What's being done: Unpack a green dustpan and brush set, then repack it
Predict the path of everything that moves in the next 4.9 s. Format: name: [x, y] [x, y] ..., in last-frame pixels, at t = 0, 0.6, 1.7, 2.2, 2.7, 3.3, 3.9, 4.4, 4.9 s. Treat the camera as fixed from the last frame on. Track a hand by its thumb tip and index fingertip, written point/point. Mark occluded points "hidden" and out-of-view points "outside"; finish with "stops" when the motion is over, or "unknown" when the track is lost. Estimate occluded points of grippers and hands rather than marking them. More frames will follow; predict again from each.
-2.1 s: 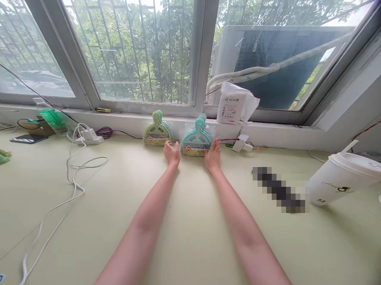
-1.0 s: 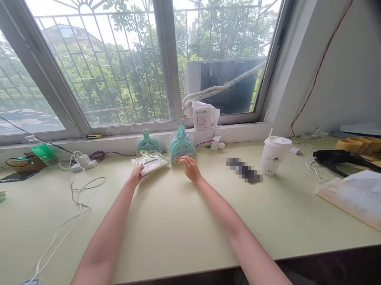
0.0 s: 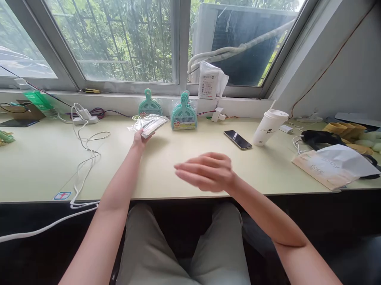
green dustpan: [149, 125] [145, 124] [149, 127] [155, 128] [171, 128] [176, 131] [179, 134] [180, 136] [188, 133]
green hand brush: [150, 123] [146, 123] [150, 126] [155, 126] [171, 128] [176, 130] [181, 133] [182, 135] [190, 133]
clear plastic bag: [148, 125] [144, 124] [148, 127] [153, 128] [169, 128] [174, 131] [176, 133] [166, 130] [132, 132]
colorful paper label: hidden [149, 128] hidden hidden hidden [180, 137] [186, 139] [188, 139] [195, 138]
right hand: [184, 164]/[174, 165] [181, 128]/[178, 124] unknown

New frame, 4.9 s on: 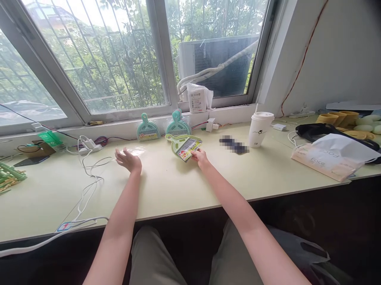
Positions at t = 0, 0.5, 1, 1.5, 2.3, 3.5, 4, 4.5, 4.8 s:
green dustpan: [184, 146] [176, 150] [178, 155] [188, 158] [167, 162] [197, 160] [195, 160] [195, 162] [187, 153]
green hand brush: [185, 146] [177, 150] [180, 157] [187, 157] [201, 165] [197, 159] [195, 159] [195, 162] [188, 155]
colorful paper label: [191, 150] [186, 153] [219, 148] stops
left hand: [136, 154]/[128, 147] [169, 154]/[173, 155] [172, 154]/[175, 156] [181, 151]/[183, 145] [157, 154]/[156, 157] [181, 163]/[181, 153] [179, 161]/[181, 164] [179, 155]/[178, 146] [183, 152]/[183, 149]
right hand: [191, 152]/[192, 148] [185, 155]/[185, 157] [192, 147]/[190, 153] [186, 147]/[188, 149] [196, 157]/[200, 156] [190, 159]/[190, 158] [190, 159]/[189, 158] [187, 156]/[187, 155] [195, 143]/[193, 140]

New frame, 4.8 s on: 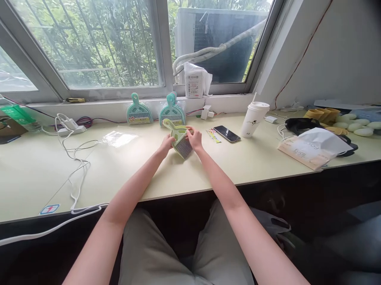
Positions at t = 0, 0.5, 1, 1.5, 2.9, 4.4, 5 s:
green dustpan: [180, 140] [156, 133] [162, 137] [173, 139] [171, 141] hidden [176, 138]
green hand brush: [182, 142] [157, 133] [163, 137] [174, 140] [173, 142] hidden [177, 138]
colorful paper label: [213, 136] [183, 146] [184, 148] [188, 124] [186, 149] [181, 149] [180, 143]
left hand: [177, 138]/[177, 136] [150, 136]/[149, 135] [154, 138]/[153, 136] [168, 141]/[164, 136] [171, 139]/[166, 136] unknown
right hand: [189, 130]/[187, 127] [185, 140]/[185, 142] [184, 144]/[190, 140] [189, 126]/[191, 117] [176, 142]/[180, 132] [184, 143]/[185, 142] [190, 130]/[195, 123]

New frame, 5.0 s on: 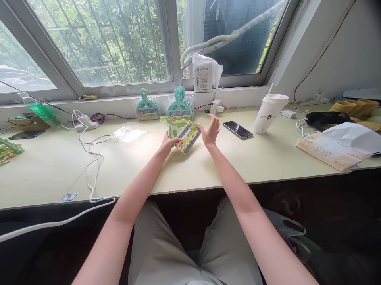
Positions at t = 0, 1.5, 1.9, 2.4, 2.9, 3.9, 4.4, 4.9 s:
green dustpan: [183, 134] [187, 134] [186, 135] [187, 134] [188, 137] [181, 136] [184, 125] [188, 123]
green hand brush: [185, 134] [188, 134] [187, 135] [188, 134] [188, 136] [181, 136] [186, 126] [189, 124]
clear plastic bag: [129, 135] [149, 137] [145, 142] [154, 140] [156, 141] [164, 124] [174, 119] [181, 118]
colorful paper label: [188, 139] [191, 135] [190, 136] [191, 135] [192, 136] [183, 137] [189, 131] [193, 128]
left hand: [182, 139]/[177, 130] [168, 141]/[167, 139] [162, 144]/[167, 139] [164, 144]/[170, 136] [155, 142]/[162, 137] [166, 136]/[171, 135] [167, 124]/[167, 123] [178, 129]/[181, 128]
right hand: [198, 125]/[203, 118] [195, 134]/[194, 133] [194, 135]/[193, 134] [195, 134]/[194, 132] [195, 135]/[194, 134] [188, 136]/[187, 134] [191, 130]/[192, 130] [194, 129]/[195, 128]

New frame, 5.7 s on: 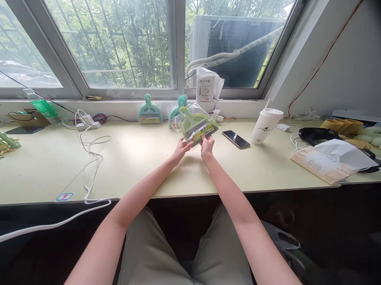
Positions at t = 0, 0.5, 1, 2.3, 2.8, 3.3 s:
green dustpan: [198, 127] [193, 126] [189, 125] [177, 134] [183, 135] [189, 131]
green hand brush: [198, 127] [194, 127] [190, 126] [177, 133] [183, 135] [189, 133]
clear plastic bag: [194, 124] [192, 125] [189, 123] [175, 133] [183, 134] [189, 130]
colorful paper label: [201, 133] [197, 134] [194, 133] [179, 139] [184, 141] [189, 138]
left hand: [192, 142]/[187, 137] [188, 137]/[183, 135] [191, 142]/[188, 135] [169, 141]/[171, 138] [177, 145]/[178, 140] [180, 141]/[178, 135]
right hand: [202, 133]/[202, 132] [198, 133]/[199, 130] [196, 133]/[197, 132] [194, 138]/[191, 139] [195, 139]/[196, 139] [199, 141]/[202, 135]

